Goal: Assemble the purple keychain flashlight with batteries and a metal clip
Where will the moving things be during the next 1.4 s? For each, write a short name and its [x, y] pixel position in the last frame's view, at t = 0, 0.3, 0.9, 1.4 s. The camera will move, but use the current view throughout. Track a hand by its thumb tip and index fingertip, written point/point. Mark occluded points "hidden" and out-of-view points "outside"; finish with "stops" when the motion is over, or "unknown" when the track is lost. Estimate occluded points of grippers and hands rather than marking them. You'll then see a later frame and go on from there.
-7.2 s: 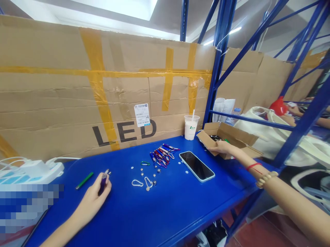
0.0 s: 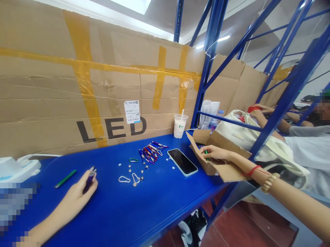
left hand: [98, 181]/[95, 181] [99, 180]/[93, 184] [94, 179]/[88, 181] [96, 179]/[88, 181]
right hand: [198, 157]/[200, 157] [201, 150]/[201, 151] unknown

